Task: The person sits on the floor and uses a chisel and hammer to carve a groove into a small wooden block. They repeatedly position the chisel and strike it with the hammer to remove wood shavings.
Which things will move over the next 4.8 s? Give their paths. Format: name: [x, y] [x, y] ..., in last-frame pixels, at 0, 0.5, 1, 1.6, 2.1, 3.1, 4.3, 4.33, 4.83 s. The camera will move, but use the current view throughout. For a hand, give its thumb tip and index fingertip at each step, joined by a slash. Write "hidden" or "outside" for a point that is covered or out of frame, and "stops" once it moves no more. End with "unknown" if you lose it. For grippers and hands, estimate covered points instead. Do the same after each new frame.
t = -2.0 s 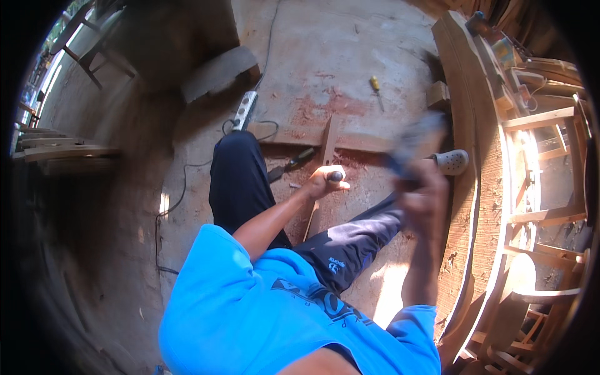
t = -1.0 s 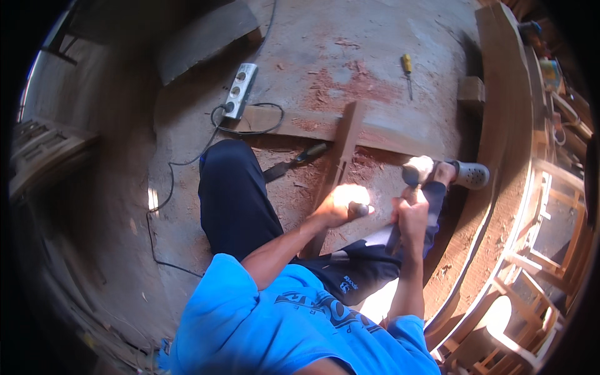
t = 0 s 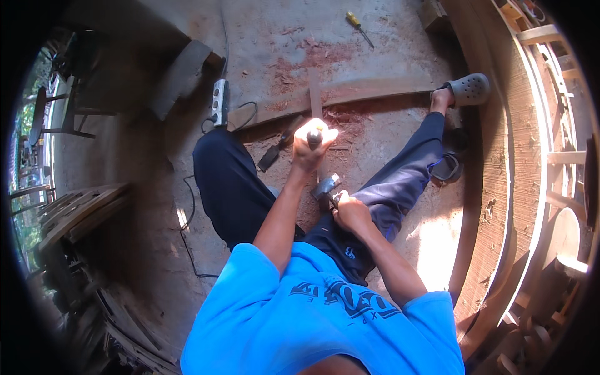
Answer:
short-handled steel sledge hammer: [331, 193] [328, 192] [331, 190] [330, 192] [363, 155] [360, 143] stops
chisel with yellow and black handle: [314, 141] [312, 142] [317, 149] [316, 139] [317, 142] [311, 130] [342, 122] [358, 124] [380, 159]
left hand: [334, 132]/[326, 137] [334, 138]/[323, 140] [337, 135]/[329, 144] [341, 141]/[329, 140] [331, 140]/[323, 131] [330, 138]/[325, 128] [323, 127]/[316, 103] [311, 122]/[304, 107] [297, 140]/[289, 130]
right hand: [338, 209]/[345, 200] [335, 206]/[342, 198] [337, 205]/[343, 199] [338, 208]/[344, 200] [354, 152]/[365, 152] [302, 109]/[301, 133] [354, 49]/[353, 80] [373, 62]/[368, 88] [386, 131]/[385, 139]

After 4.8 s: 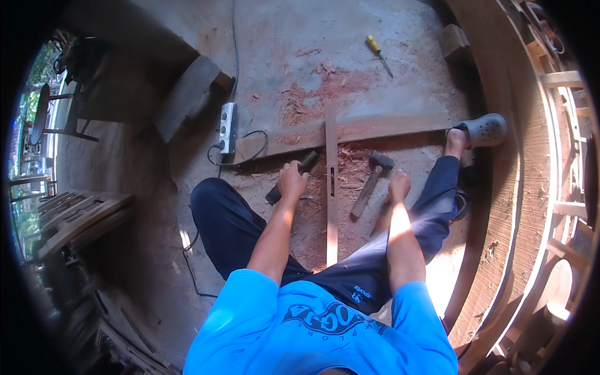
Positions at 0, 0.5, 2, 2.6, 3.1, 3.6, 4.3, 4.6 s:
short-handled steel sledge hammer: [371, 182] [378, 176] [431, 305] [452, 353] [531, 330] [364, 206] [465, 332] hidden
wide chisel with dark green handle: [292, 178] [289, 152] [316, 202] [327, 212] [336, 203] [332, 204] [328, 183] [332, 185]
left hand: [307, 174]/[299, 163] [297, 151]/[287, 144] [343, 179]/[333, 182] [351, 198]/[342, 194] [359, 189]/[348, 186] [358, 176]/[356, 162] [357, 162]/[345, 162] [361, 165]/[347, 165]
right hand: [398, 168]/[396, 174] [369, 176]/[375, 182] [403, 287]/[416, 273] [369, 306]/[403, 270] [464, 270]/[470, 260] [364, 216]/[372, 197] [423, 291]/[433, 278] [479, 349]/[503, 340]

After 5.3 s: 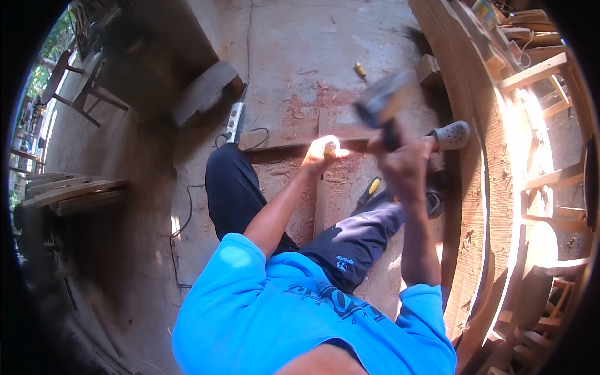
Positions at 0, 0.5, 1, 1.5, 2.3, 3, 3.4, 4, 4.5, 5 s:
short-handled steel sledge hammer: [387, 117] [370, 167] [393, 185] [402, 191] [368, 165] [345, 169] [489, 174] [374, 198] [376, 206] [374, 210]
wide chisel with dark green handle: [330, 148] [322, 127] [326, 115] [338, 138] [332, 133] [331, 146] [330, 154] [325, 137] [309, 108] [320, 140]
left hand: [344, 148]/[337, 151] [339, 120]/[334, 125] [348, 118]/[336, 109] [355, 144]/[345, 141] [347, 138]/[344, 136] [343, 164]/[338, 160] [345, 161]/[337, 158] [341, 116]/[336, 122] [328, 107]/[321, 107] [335, 143]/[329, 142]
right hand: [377, 146]/[378, 132] [361, 184]/[366, 176] [378, 192]/[385, 193] [383, 202]/[388, 195] [366, 180]/[370, 169] [357, 168]/[364, 158] [452, 170]/[454, 173] [365, 211]/[371, 202] [366, 218]/[370, 218] [363, 224]/[366, 219]

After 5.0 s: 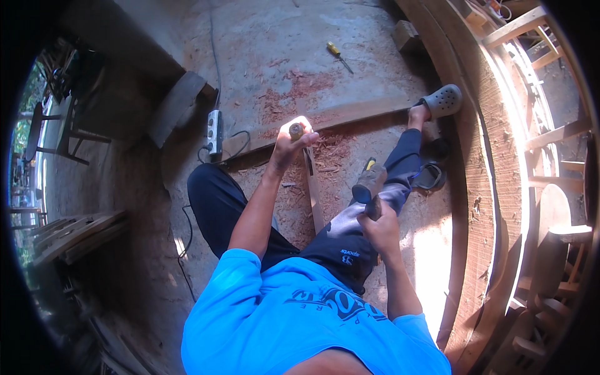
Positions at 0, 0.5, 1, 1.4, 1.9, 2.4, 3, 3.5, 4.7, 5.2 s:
short-handled steel sledge hammer: [372, 197] [369, 180] [426, 130] [343, 133] [352, 154] [347, 142] [348, 191] [332, 180] stops
chisel with yellow and black handle: [368, 168] [368, 168] [368, 168] [368, 168] [368, 168] [368, 168] [368, 168] [364, 168] [293, 108] [283, 123]
wide chisel with dark green handle: [299, 136] [304, 144] [304, 145] [308, 147] [311, 174] [320, 143] [286, 120] [268, 170] hidden [255, 146]
left hand: [316, 136]/[309, 136] [323, 148]/[315, 147] [323, 149]/[316, 147] [325, 147]/[320, 137] [330, 172]/[322, 168] [333, 149]/[327, 143] [300, 118]/[281, 114] [287, 167]/[273, 156] [307, 141]/[306, 123] [314, 156]/[309, 145]
right hand: [362, 217]/[364, 211] [358, 198]/[362, 184] [372, 162]/[386, 137] [341, 160]/[345, 143] [349, 173]/[355, 158] [347, 151]/[353, 142] [338, 191]/[341, 193] [362, 166]/[375, 168] [309, 110]/[315, 107] [300, 132]/[300, 139]

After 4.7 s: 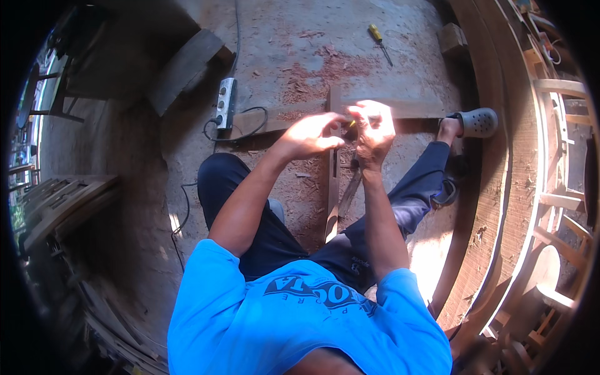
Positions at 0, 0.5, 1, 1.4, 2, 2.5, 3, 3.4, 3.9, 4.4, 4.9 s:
chisel with yellow and black handle: [354, 126] [341, 153] [338, 128] [339, 138] [337, 140] [361, 133] [352, 134] [352, 125] [344, 123] [341, 113] [350, 126]
left hand: [341, 142]/[342, 120] [343, 159]/[339, 144] [316, 115]/[301, 111] [322, 117]/[308, 112] [321, 119]/[308, 116] [321, 122]/[309, 119] [319, 128]/[307, 121] [320, 134]/[309, 126] stops
right hand: [354, 111]/[361, 108] [340, 136]/[337, 143] [339, 86]/[339, 98] [337, 86]/[332, 98] [342, 99]/[338, 118] [366, 95]/[368, 102] [346, 106]/[352, 115] [330, 114]/[338, 119] [328, 101]/[331, 110] [337, 97]/[339, 110] [337, 106]/[338, 117]

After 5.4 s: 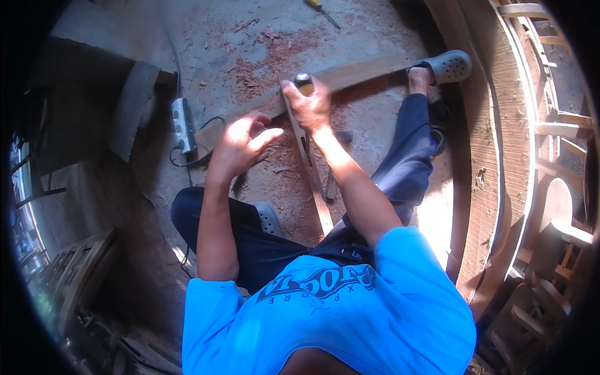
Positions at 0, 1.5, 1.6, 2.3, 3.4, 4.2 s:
short-handled steel sledge hammer: [335, 167] [343, 167] [340, 166] [475, 196] [422, 237] hidden
chisel with yellow and black handle: [305, 98] [276, 128] [273, 132] [315, 160] [323, 184] [309, 160]
left hand: [281, 134]/[268, 123] [294, 126]/[292, 120] [295, 127]/[290, 121] [337, 164]/[326, 161] [349, 182]/[337, 178] [335, 163]/[323, 162]
right hand: [281, 82]/[289, 88] [335, 135]/[347, 137] [330, 147]/[344, 148] [410, 154]/[416, 142] [398, 210]/[402, 209] [560, 280]/[561, 263]

